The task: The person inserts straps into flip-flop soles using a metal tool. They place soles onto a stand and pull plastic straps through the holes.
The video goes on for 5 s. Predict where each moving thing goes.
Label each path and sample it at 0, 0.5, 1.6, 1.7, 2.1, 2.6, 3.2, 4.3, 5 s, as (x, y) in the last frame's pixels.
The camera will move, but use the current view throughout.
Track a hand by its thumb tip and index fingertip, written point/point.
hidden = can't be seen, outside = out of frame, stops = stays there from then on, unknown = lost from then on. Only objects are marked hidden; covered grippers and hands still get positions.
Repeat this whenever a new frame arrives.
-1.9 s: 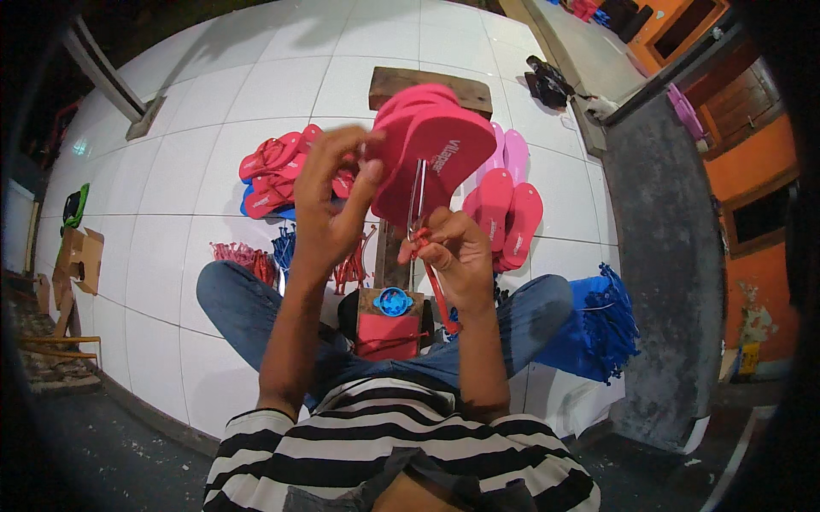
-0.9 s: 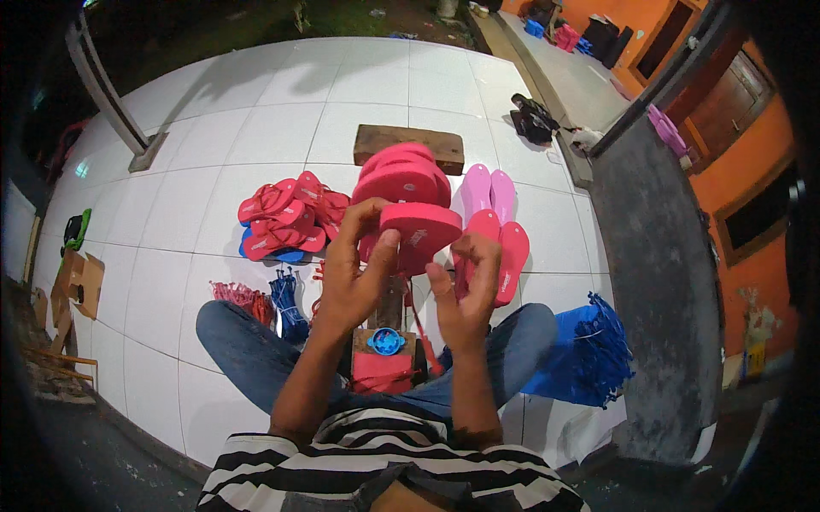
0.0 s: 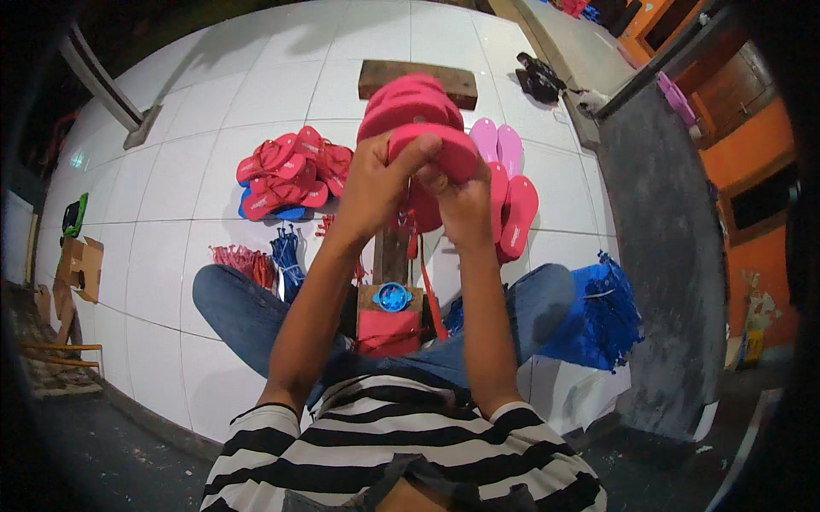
pink-red flip-flop sole: (427, 166) (419, 220) (379, 290) (381, 293) (384, 278) (376, 253) (385, 138) (388, 148) (388, 148)
red plastic strap: (424, 271) (397, 338) (373, 302) (371, 309) (391, 317) (390, 293) (388, 252) (412, 261) (407, 246)
left hand: (433, 138)/(440, 149) (424, 203)/(426, 195) (380, 251)/(375, 243) (380, 251)/(374, 235) (382, 275)/(376, 244) (356, 251)/(346, 249) (405, 144)/(353, 99) (417, 271)/(424, 258) (403, 256)/(405, 243)
right hand: (414, 169)/(421, 137) (406, 228)/(418, 191) (378, 301)/(390, 290) (379, 306)/(388, 298) (417, 287)/(422, 264) (405, 258)/(424, 241) (418, 179)/(429, 176) (434, 178)/(438, 153) (455, 192)/(473, 171)

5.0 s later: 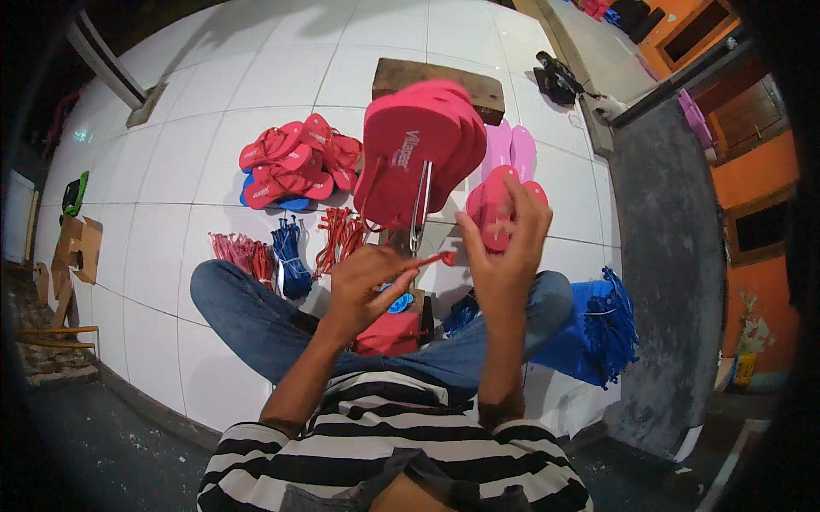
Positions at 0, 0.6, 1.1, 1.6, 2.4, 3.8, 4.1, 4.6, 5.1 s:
pink-red flip-flop sole: (401, 163) (401, 163) (410, 155) (407, 170) (397, 358) (454, 252) (443, 236) stops
red plastic strap: (416, 264) (452, 236) (423, 252) (425, 236) hidden (456, 246) (444, 232) stops
left hand: (412, 273)/(415, 261) (402, 255)/(404, 236) (422, 146)/(395, 99) (415, 177)/(392, 138) (381, 261)/(368, 247) (382, 256)/(377, 252) (387, 305)/(383, 276) (386, 311)/(387, 276) (388, 336)/(386, 320)
right hand: (472, 214)/(494, 195) (469, 232)/(450, 232) (428, 250)/(419, 271) (437, 214)/(417, 236) (436, 299)/(418, 259) (468, 269)/(464, 268) (442, 269)/(443, 263) (403, 315)/(399, 292) (484, 287)/(452, 240)

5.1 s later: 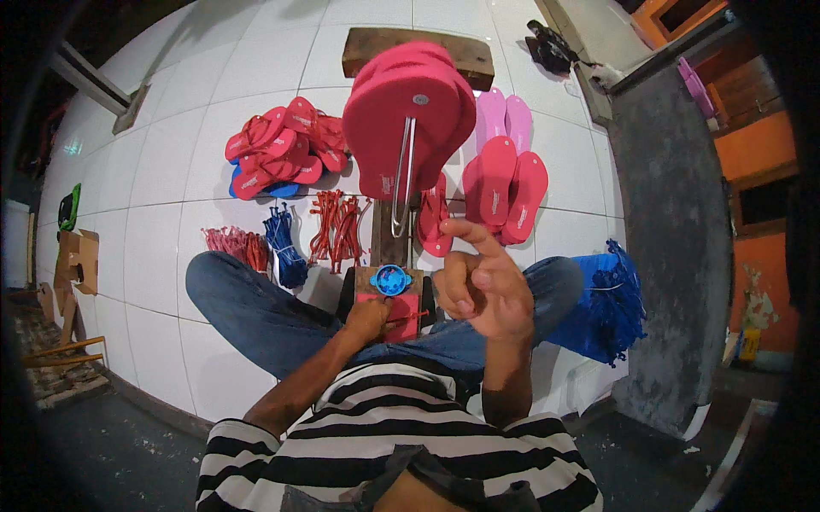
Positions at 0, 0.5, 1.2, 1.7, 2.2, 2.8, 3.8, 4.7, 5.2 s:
pink-red flip-flop sole: (400, 131) (400, 131) (400, 131) (400, 131) (400, 131) (403, 127) (396, 216) (401, 329) (390, 267)
red plastic strap: (402, 319) (405, 314) (379, 279) (385, 280) (421, 281) (407, 191) hidden (406, 394) (409, 335)
left hand: (390, 322)/(387, 305) (396, 320)/(395, 315) (379, 302)/(377, 292) (383, 283)/(393, 279) (414, 316)/(424, 303) (382, 114)/(371, 74) (395, 232)/(377, 203) (400, 355)/(387, 332) (387, 282)/(374, 261)
right hand: (480, 271)/(438, 220) (436, 203)/(416, 158) (460, 190)/(458, 169) (411, 243)/(397, 239) (427, 232)/(420, 209) (423, 211)/(422, 192) (423, 227)/(420, 202) (413, 338)/(427, 307) (423, 293)/(391, 306)

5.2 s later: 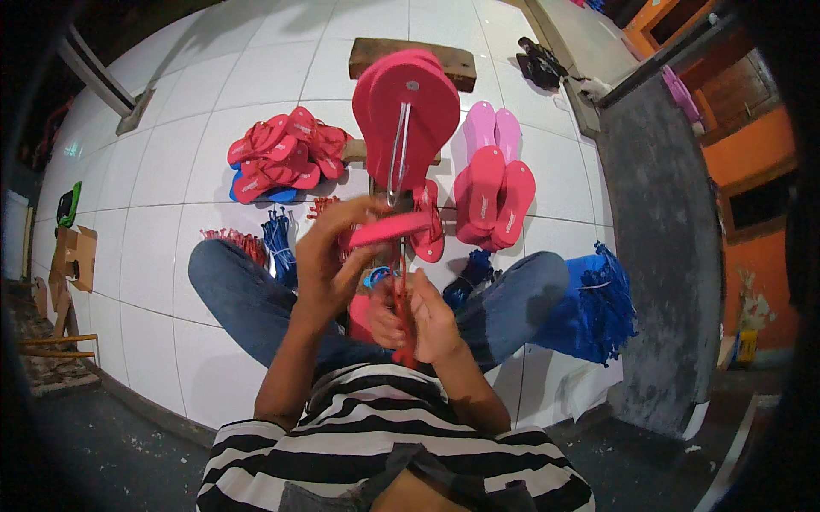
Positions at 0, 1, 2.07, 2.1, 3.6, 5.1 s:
pink-red flip-flop sole: (384, 236) (421, 246) (412, 244) (413, 244) (424, 127) (424, 127)
red plastic strap: (405, 307) hidden hidden hidden (399, 235) (406, 215)
left hand: (381, 244)/(368, 218) (382, 251)/(376, 212) (380, 256)/(372, 234) (380, 256)/(372, 233) (390, 276)/(387, 266) (356, 130)/(352, 102)
right hand: (418, 264)/(385, 279) (405, 255)/(438, 216) (404, 265)/(433, 247) (404, 264)/(433, 246) (398, 249)/(403, 243) (409, 208)/(406, 198)

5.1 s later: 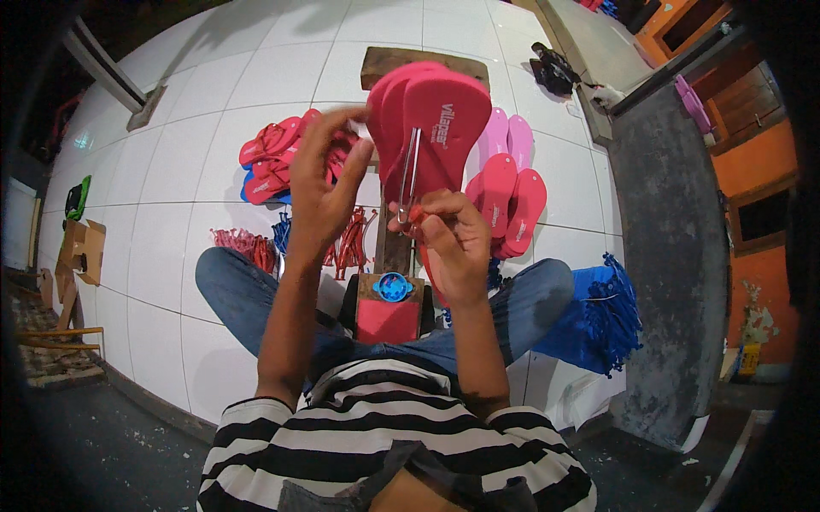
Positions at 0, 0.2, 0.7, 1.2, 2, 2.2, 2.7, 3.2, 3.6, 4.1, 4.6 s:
pink-red flip-flop sole: (438, 141) (435, 137) (426, 180) (426, 176) (385, 289) (370, 290) (383, 268) (378, 245) (389, 212) (398, 133) (398, 133)
red plastic strap: (420, 230) (422, 248) (416, 219) (415, 311) (377, 308) (370, 304) (367, 306) (362, 311) (356, 316) (368, 234) (427, 248)
left hand: (373, 145)/(370, 116) (412, 116)/(408, 73) (422, 179)/(406, 136) (418, 156)/(429, 148) (388, 249)/(382, 247) (371, 252)/(364, 243) (390, 309)/(367, 276) (380, 268)/(347, 243) (418, 212)/(369, 167) (351, 186)/(331, 165) (417, 262)/(429, 247)
right hand: (424, 225)/(421, 214) (418, 225)/(419, 219) (419, 214)/(422, 209) (426, 180)/(427, 146) (376, 303)/(393, 297) (371, 316)/(379, 309) (413, 279)/(416, 244) (411, 248)/(430, 228) (428, 243)/(442, 225) (382, 229)/(398, 216) (458, 239)/(452, 235)

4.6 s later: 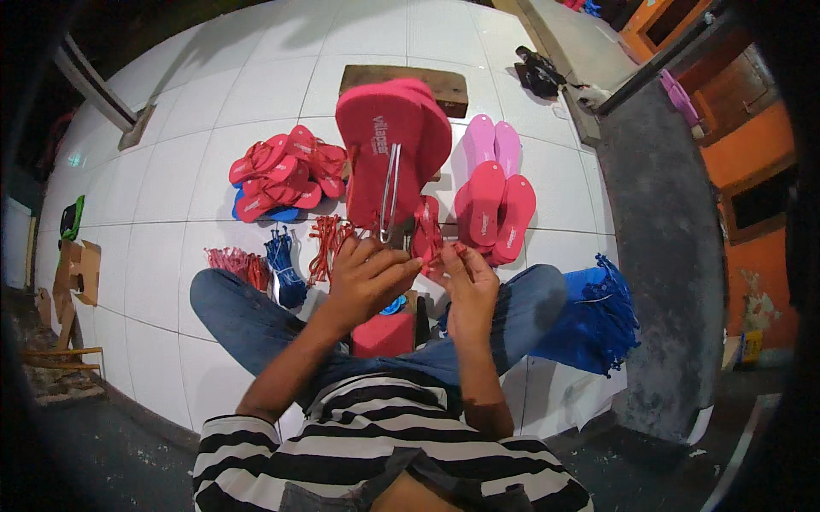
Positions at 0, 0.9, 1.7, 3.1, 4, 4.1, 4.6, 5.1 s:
pink-red flip-flop sole: (382, 154) (388, 148) (381, 177) (378, 348) (442, 302) (433, 292) (361, 323) (339, 294)
red plastic strap: (416, 264) (387, 234) (395, 217) hidden (439, 313) (431, 304) (370, 332) (338, 281)
left hand: (407, 278)/(418, 263) (375, 139)/(357, 107) (377, 165)/(371, 148) (374, 332)/(383, 323) (362, 353)/(357, 344) (368, 351)/(360, 344) (336, 311)/(340, 307) (337, 337)/(336, 311)
right hand: (446, 253)/(440, 249) (402, 235)/(390, 264) (428, 174)/(414, 151) (392, 345)/(390, 322) (450, 304)/(454, 279) (444, 290)/(447, 261) (382, 274)/(389, 252) (410, 262)/(436, 238)

